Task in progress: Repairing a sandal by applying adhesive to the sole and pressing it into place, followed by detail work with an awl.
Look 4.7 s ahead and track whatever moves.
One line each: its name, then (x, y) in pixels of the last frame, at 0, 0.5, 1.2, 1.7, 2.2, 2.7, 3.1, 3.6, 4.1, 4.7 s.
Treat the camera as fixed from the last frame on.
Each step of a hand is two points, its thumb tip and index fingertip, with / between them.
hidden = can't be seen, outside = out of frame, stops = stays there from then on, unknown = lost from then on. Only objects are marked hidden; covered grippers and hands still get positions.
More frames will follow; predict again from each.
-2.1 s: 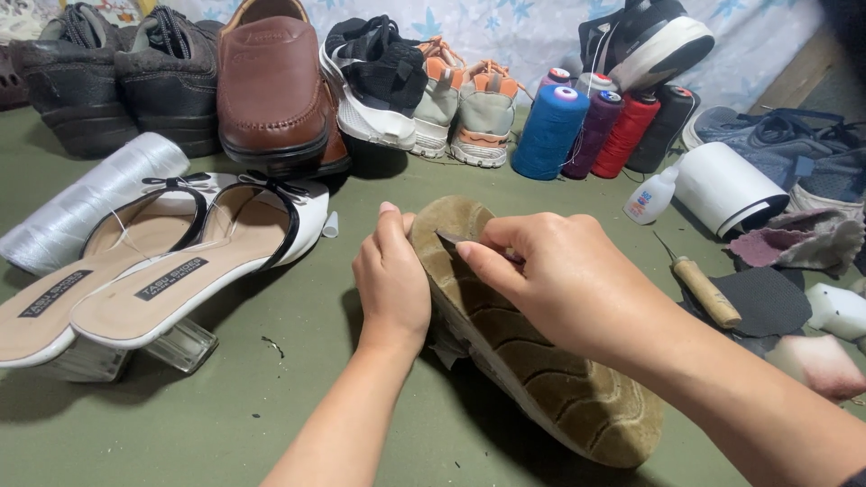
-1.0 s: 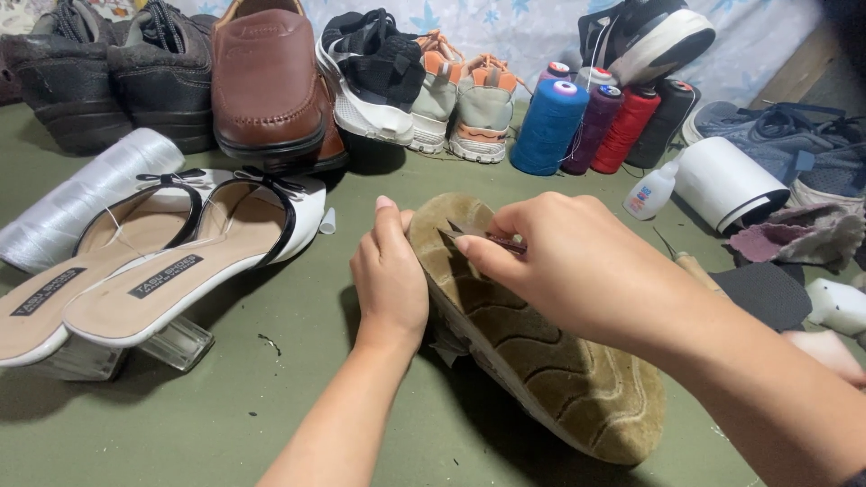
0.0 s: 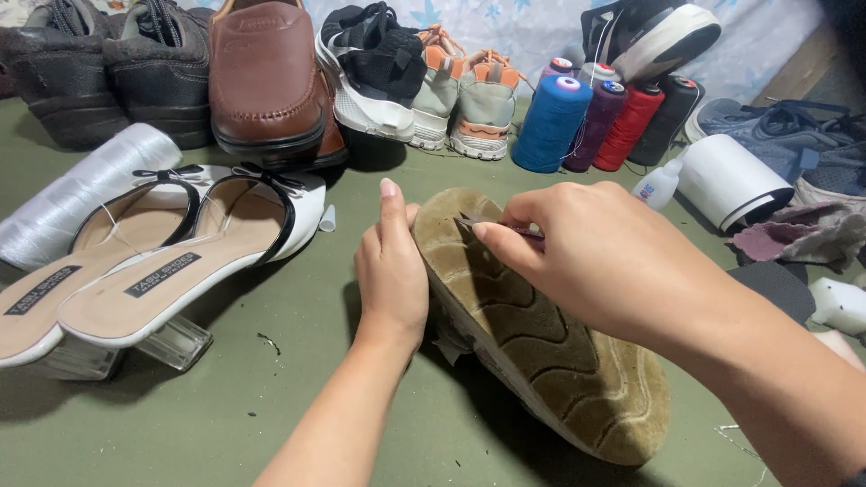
sandal with tan wavy-tread sole: (536, 329) (544, 331) (549, 337) (554, 337) (554, 336) (556, 339) (560, 341) (545, 308) (540, 262) (536, 262)
pink-handled thread snips: (517, 231) (526, 225) (531, 239) (529, 233) (539, 227) (540, 235) (560, 218) (819, 349) (647, 318) (632, 319)
left hand: (386, 185)/(434, 251) (393, 183)/(436, 256) (403, 183)/(460, 239) (414, 184)/(444, 212) (416, 185)/(436, 203) (420, 192)/(447, 213) (423, 192)/(425, 262) (438, 182)/(450, 242) (471, 249)/(455, 281) (508, 282)/(471, 270)
right hand: (479, 229)/(545, 272) (487, 227)/(540, 269) (493, 233)/(552, 271) (503, 227)/(565, 262) (501, 230)/(570, 268) (497, 234)/(570, 263) (541, 206)/(551, 266) (807, 288)/(753, 330) (635, 299)/(621, 312) (605, 321)/(610, 299)

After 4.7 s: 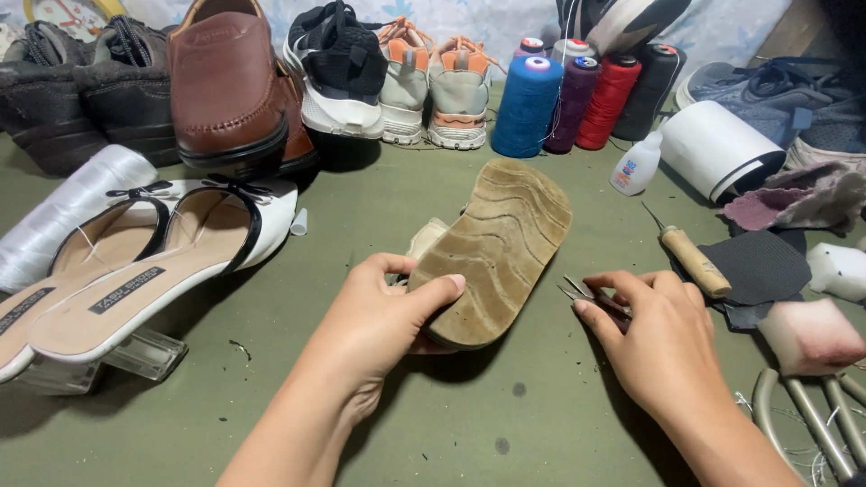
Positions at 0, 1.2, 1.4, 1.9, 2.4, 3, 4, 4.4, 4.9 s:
sandal with tan wavy-tread sole: (492, 253) (512, 185) (512, 184) (533, 259) (530, 264) (535, 273) (484, 189) (464, 185) (459, 243)
pink-handled thread snips: (604, 303) (616, 321) stops
left hand: (461, 276)/(432, 266) (467, 279)/(445, 265) (472, 272)/(446, 261) (452, 234)/(436, 276) (535, 191)/(483, 153) (517, 205)/(480, 172) (462, 184)/(461, 169) (437, 166)/(440, 167) (439, 221)/(434, 230)
right hand: (582, 307)/(589, 283) (558, 182)/(579, 174) (548, 184)/(568, 164) (562, 206)/(563, 202) (554, 197)/(558, 180) (542, 201)/(560, 178) (584, 179)/(587, 133) (530, 310)/(519, 235) (530, 375)/(528, 310)

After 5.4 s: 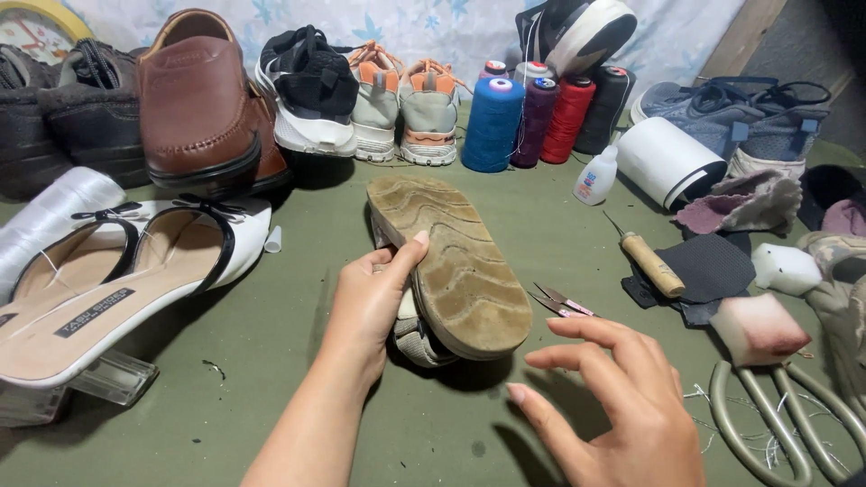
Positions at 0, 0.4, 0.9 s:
left hand: (427, 236)/(402, 251) (406, 231)/(371, 229) (468, 298)/(449, 274)
right hand: (517, 386)/(533, 371) (575, 388)/(589, 366) (489, 361)/(517, 328)

